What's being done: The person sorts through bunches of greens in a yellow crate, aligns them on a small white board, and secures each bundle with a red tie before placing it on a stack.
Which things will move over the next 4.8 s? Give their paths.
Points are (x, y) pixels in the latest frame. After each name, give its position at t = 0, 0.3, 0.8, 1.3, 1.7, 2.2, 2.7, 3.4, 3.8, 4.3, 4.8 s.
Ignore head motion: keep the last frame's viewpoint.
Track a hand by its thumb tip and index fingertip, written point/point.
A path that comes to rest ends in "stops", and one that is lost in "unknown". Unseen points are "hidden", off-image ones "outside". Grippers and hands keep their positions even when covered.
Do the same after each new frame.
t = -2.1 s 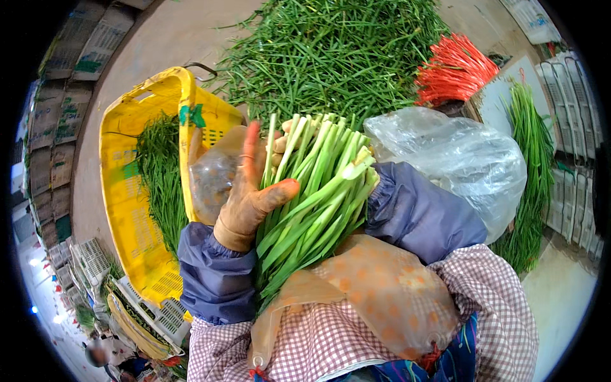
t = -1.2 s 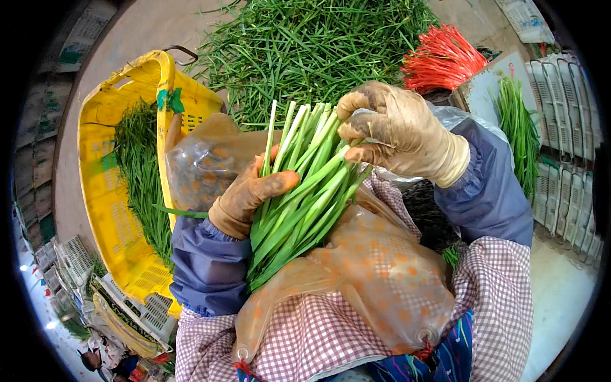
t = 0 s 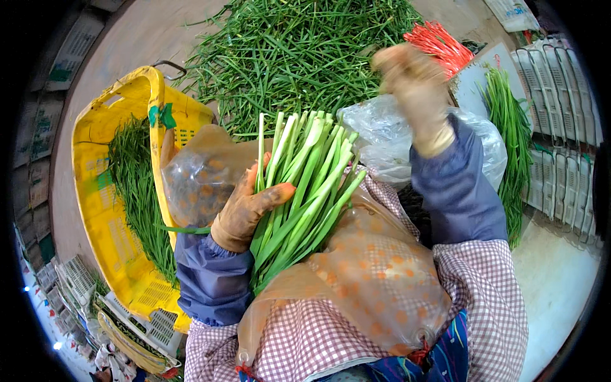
bunch of green chives: (301, 191) (299, 187) (291, 186) (290, 181) (286, 185) (271, 192) (283, 168) (576, 123) hidden (506, 121) (512, 111)
left hand: (284, 187)/(277, 159) (275, 190)/(282, 168) (264, 181)/(275, 167) (255, 180)/(272, 160) (258, 181)/(269, 157) (280, 190)/(258, 149) (285, 143)/(264, 110) (439, 211)/(431, 160) (507, 154)/(497, 132) (509, 129)/(490, 131) (509, 121)/(498, 132)
right hand: (386, 62)/(381, 58) (338, 111)/(330, 111) (467, 43)/(454, 37) (357, 150)/(327, 146) (355, 140)/(334, 137) (272, 123)/(279, 83) (265, 68)/(281, 24) unknown

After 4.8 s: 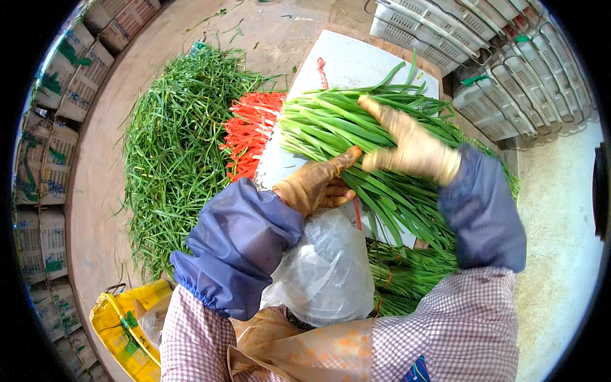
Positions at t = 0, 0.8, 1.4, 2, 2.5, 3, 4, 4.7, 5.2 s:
bunch of green chives: (358, 129) (370, 135) (370, 137) (389, 135) (384, 138) (395, 131) (383, 139) (387, 141) (380, 139)
red plastic tie: (357, 210) (357, 210) (357, 210) (352, 200) (353, 201) (364, 158) (366, 184) stops
left hand: (360, 150)/(361, 170) (305, 119)/(306, 109) (341, 172)/(367, 133) (343, 167)/(366, 132) (342, 168)/(368, 132) (343, 180)/(369, 133) (350, 171)/(372, 141) (351, 173)/(372, 143) (351, 174)/(371, 149)
right hand: (366, 167)/(364, 96) (357, 179)/(363, 113) (368, 157)/(377, 106) (357, 185)/(358, 181) (366, 216)/(359, 208) (360, 166)/(360, 168) (416, 85)/(418, 78) (441, 142)/(441, 137) (467, 85)/(448, 84)

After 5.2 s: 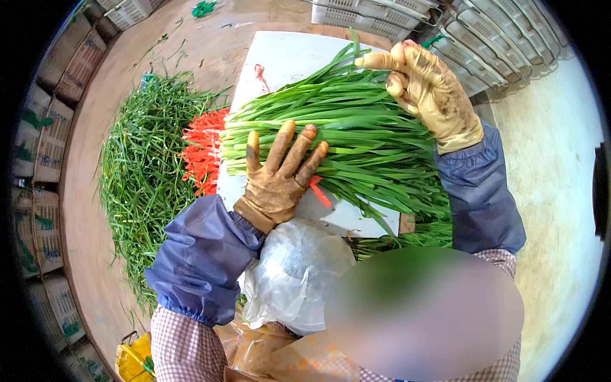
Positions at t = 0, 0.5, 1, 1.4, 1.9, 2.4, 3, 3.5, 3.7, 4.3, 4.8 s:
bunch of green chives: (332, 132) (336, 129) (331, 131) (312, 132) (315, 122) (310, 123) (300, 130) (310, 135) (303, 166) (304, 187) (308, 191)
red plastic tie: (319, 191) (319, 191) (319, 191) (319, 191) (319, 191) (319, 191) (320, 195) (324, 190) (304, 211) (289, 200) (270, 151)
left hand: (310, 176)/(324, 145) (310, 173)/(325, 145) (310, 174)/(326, 146) (314, 175)/(326, 145) (320, 173)/(333, 141) (326, 181)/(335, 148) (324, 184)/(333, 153) (323, 183)/(329, 154) (296, 202)/(304, 168) (288, 209)/(276, 199) (284, 159)/(269, 162)
right hand: (411, 49)/(388, 54) (402, 94)/(393, 87) (371, 89)/(367, 97) (261, 62)/(250, 79) outside (264, 66)/(268, 72) (266, 82)/(276, 79) (312, 84)/(319, 86) (296, 122)/(304, 122) (276, 140)/(278, 139) (277, 140)/(273, 134)

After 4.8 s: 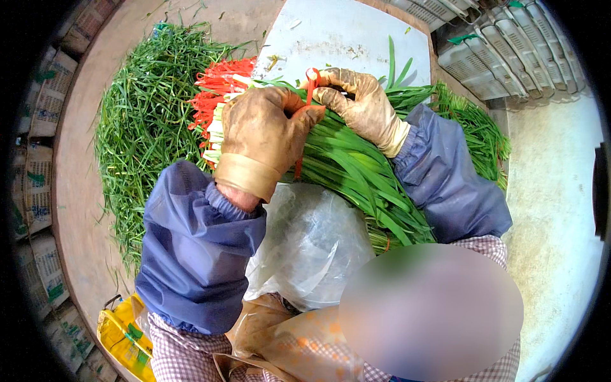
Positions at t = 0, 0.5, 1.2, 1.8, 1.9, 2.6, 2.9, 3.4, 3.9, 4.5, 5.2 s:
bunch of green chives: (339, 153) (338, 154) (293, 144) (296, 145) (294, 145) (294, 145) (292, 146) (325, 150) (339, 95) (364, 119) (357, 49)
red plastic tie: (309, 100) (308, 103) (304, 162) (309, 152) (310, 154) (309, 152) (307, 149) (297, 141) (307, 108) (323, 132) (201, 207)
left hand: (320, 113)/(301, 115) (319, 119)/(303, 114) (218, 82)/(215, 70) (229, 111)/(224, 111) (232, 96)/(216, 89) (244, 110)/(241, 101) (228, 123)/(229, 117) (294, 179)/(294, 90) (285, 109)/(281, 78) (298, 158)/(313, 77) (351, 169)/(272, 23)
right hand: (314, 93)/(309, 86) (319, 94)/(311, 98) (313, 143)/(315, 130) (315, 145)/(316, 137) (313, 149)/(314, 142) (310, 147)/(312, 137) (310, 139)/(313, 131) (316, 96)/(321, 90) (347, 126)/(341, 141) (321, 182)/(319, 179) (353, 152)/(349, 138)

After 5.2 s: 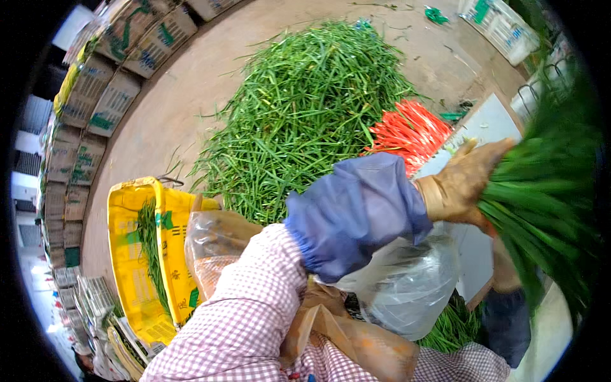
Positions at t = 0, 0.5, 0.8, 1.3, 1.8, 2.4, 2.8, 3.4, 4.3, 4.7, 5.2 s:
bunch of green chives: (535, 186) (496, 184) (501, 181) (486, 177) (459, 152) (189, 207) (208, 216) (227, 221) (233, 223) (233, 234) (248, 229)
red plastic tie: (480, 202) (458, 188) (481, 192) (471, 190) (443, 165) (205, 223) (217, 226) (231, 232) (235, 229) (231, 246) (260, 248)
left hand: (496, 235)/(516, 146) (456, 207)/(477, 146) (447, 213)/(478, 155) (439, 178)/(468, 137) (335, 213)/(331, 162) (178, 232)/(202, 167) (194, 229)/(209, 183) (202, 232)/(225, 182) (204, 229)/(239, 182) (198, 245)/(238, 182) (245, 248)/(254, 207)
right hand: (476, 230)/(476, 221) (458, 230)/(454, 235) (510, 205)/(489, 202) (487, 239)/(480, 227) (446, 168)/(457, 119) (197, 205)/(206, 152) (211, 214)/(216, 193) (340, 30)/(334, 12) (261, 117)/(254, 105) (339, 81)/(341, 69) (246, 183)/(254, 176)

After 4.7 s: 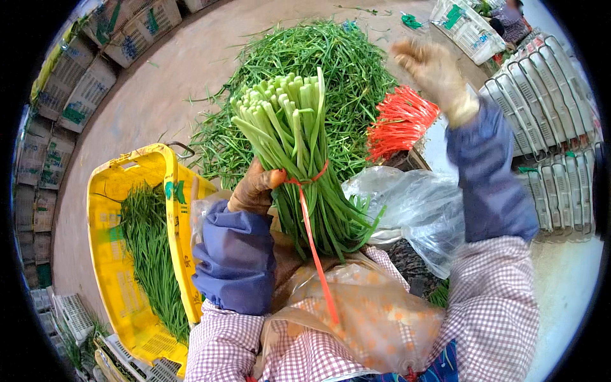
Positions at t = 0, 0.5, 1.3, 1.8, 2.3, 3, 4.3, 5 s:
bunch of green chives: (304, 172) (316, 168) (322, 169) (337, 170) (359, 120) (561, 239) hidden hidden
red plastic tie: (301, 185) (327, 188) (337, 182) (355, 187) (474, 226) (564, 262) hidden hidden
left hand: (277, 177)/(297, 129) (320, 183)/(315, 151) (332, 179)/(319, 151) (340, 180)/(339, 176) (353, 150)/(354, 121) (468, 194)/(476, 150) (242, 188)/(228, 172) (386, 196)/(384, 170)
right hand: (399, 55)/(396, 49) (367, 100)/(354, 104) (402, 126)/(378, 121) (559, 95)/(557, 87) (345, 176)/(402, 97) unknown

